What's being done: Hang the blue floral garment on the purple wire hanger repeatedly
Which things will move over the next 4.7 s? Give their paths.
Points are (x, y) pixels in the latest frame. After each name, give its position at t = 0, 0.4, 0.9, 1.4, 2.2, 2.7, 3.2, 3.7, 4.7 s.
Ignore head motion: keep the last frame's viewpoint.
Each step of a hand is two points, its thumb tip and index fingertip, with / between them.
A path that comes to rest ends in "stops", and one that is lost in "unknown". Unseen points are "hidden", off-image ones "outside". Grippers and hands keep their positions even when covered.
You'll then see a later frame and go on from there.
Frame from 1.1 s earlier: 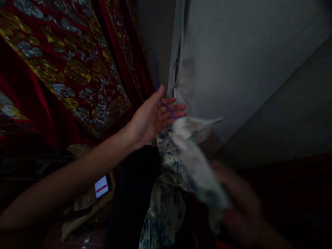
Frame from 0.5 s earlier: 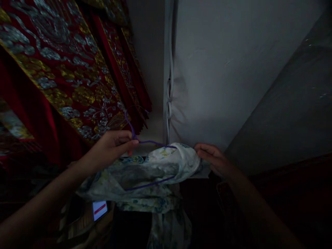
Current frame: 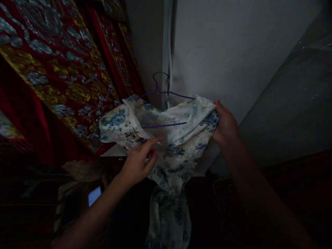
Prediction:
blue floral garment: (170, 158) (171, 157) (173, 166) (168, 157) (166, 160) (173, 161) (169, 159) (170, 158) (169, 161)
purple wire hanger: (162, 105) (162, 94) (168, 112) stops
left hand: (155, 153)/(160, 139) (167, 155)/(171, 150) (170, 178)/(175, 185) (163, 178)/(160, 175) (163, 182)/(165, 182) (175, 172)/(177, 173) (167, 175)/(167, 180) (176, 172)/(171, 178) (168, 117)/(168, 119)
right hand: (215, 99)/(212, 106) (217, 93)/(215, 98) (215, 138)/(223, 134) (167, 171)/(166, 176) (167, 148)/(167, 154) (180, 165)/(177, 175) (166, 163)/(169, 171) (172, 113)/(173, 118) (172, 124)/(173, 130)

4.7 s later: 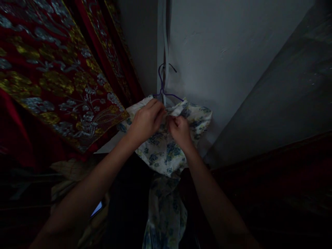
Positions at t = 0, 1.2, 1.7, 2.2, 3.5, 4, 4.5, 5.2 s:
blue floral garment: (166, 156) (165, 181) (170, 197) (170, 176) (167, 167) (171, 155) (168, 152) (173, 139)
purple wire hanger: (163, 95) (163, 95) (163, 95) (163, 95) (163, 95) (163, 95) (163, 95) (153, 83)
left hand: (164, 110)/(164, 113) (146, 166)/(148, 170) (173, 179)/(173, 158) (150, 187)/(151, 177) (135, 116)/(140, 112) (126, 106)/(128, 102) (133, 105)/(133, 109) (137, 102)/(137, 101)
right hand: (168, 118)/(169, 124) (168, 178)/(170, 184) (182, 161)/(164, 167) (184, 131)/(192, 133) (194, 128)/(188, 115) (209, 105)/(210, 113) unknown

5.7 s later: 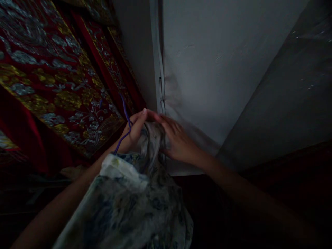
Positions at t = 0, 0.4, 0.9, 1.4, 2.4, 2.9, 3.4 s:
blue floral garment: (137, 201) (142, 201) (159, 162) (163, 179) (161, 168) (164, 166) (162, 162)
purple wire hanger: (127, 133) (142, 145) (164, 107) (162, 117) stops
left hand: (148, 108)/(160, 122) (155, 136)/(161, 134) (143, 150)/(145, 145) (146, 171)/(147, 167) (141, 177)/(136, 172) (163, 182)/(166, 185) (166, 186)/(170, 192)
right hand: (159, 147)/(158, 120) (180, 140)/(176, 139) (196, 108)/(195, 109) (190, 161)/(186, 163) (170, 175)/(166, 184) (166, 179)/(165, 192) (177, 134)/(173, 142)

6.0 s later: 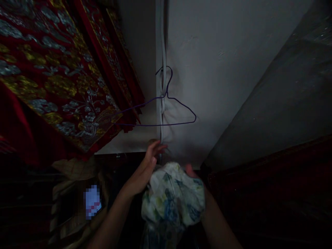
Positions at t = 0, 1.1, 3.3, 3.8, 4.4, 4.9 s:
blue floral garment: (171, 201) (161, 178) (179, 148) (157, 204) (154, 180) (167, 159)
purple wire hanger: (162, 109) (162, 109) (186, 80) (135, 140) (136, 133) (163, 104)
left hand: (153, 160)/(163, 146) (133, 179)/(137, 184) (103, 96)/(126, 99) (147, 143)/(151, 145) (124, 125)/(121, 120) (156, 155)/(163, 140)
right hand: (177, 169)/(162, 176) (190, 131)/(188, 133) (257, 101)/(248, 107) (176, 222)/(162, 187) (188, 117)/(185, 123) (222, 102)/(213, 106)

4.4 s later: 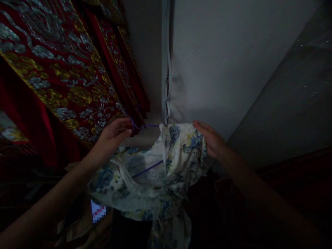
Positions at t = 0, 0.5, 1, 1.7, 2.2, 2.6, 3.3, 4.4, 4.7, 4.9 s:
blue floral garment: (161, 183) (174, 163) (169, 166) (169, 166) (170, 167) (171, 164) (176, 161) (177, 164) (171, 180) (171, 202)
purple wire hanger: (143, 137) (169, 109) (167, 113) stops
left hand: (133, 129)/(130, 125) (162, 159)/(169, 144) (165, 178)/(166, 180) (166, 187)/(160, 178) (169, 189)/(167, 180) (171, 186)/(171, 182) (169, 151)/(169, 146) (145, 167)/(143, 165) (144, 166)/(146, 170) (162, 176)/(165, 181)
right hand: (193, 122)/(191, 128) (227, 107)/(218, 111) unknown

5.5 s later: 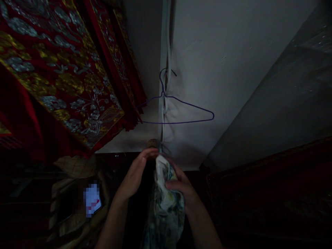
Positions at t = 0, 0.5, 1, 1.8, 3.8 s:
blue floral garment: (167, 201) (162, 184) (162, 172) (167, 169) (157, 183)
purple wire hanger: (166, 109) (166, 109) (166, 109) (166, 109) (117, 124)
left hand: (145, 158)/(157, 156) (143, 169)/(137, 178) (124, 157)/(125, 158) (130, 129)/(135, 126) (131, 110)/(130, 107)
right hand: (167, 183)/(162, 162) (178, 158)/(177, 149) (179, 134)/(173, 122) (184, 132)/(185, 136) (203, 163)/(166, 158)

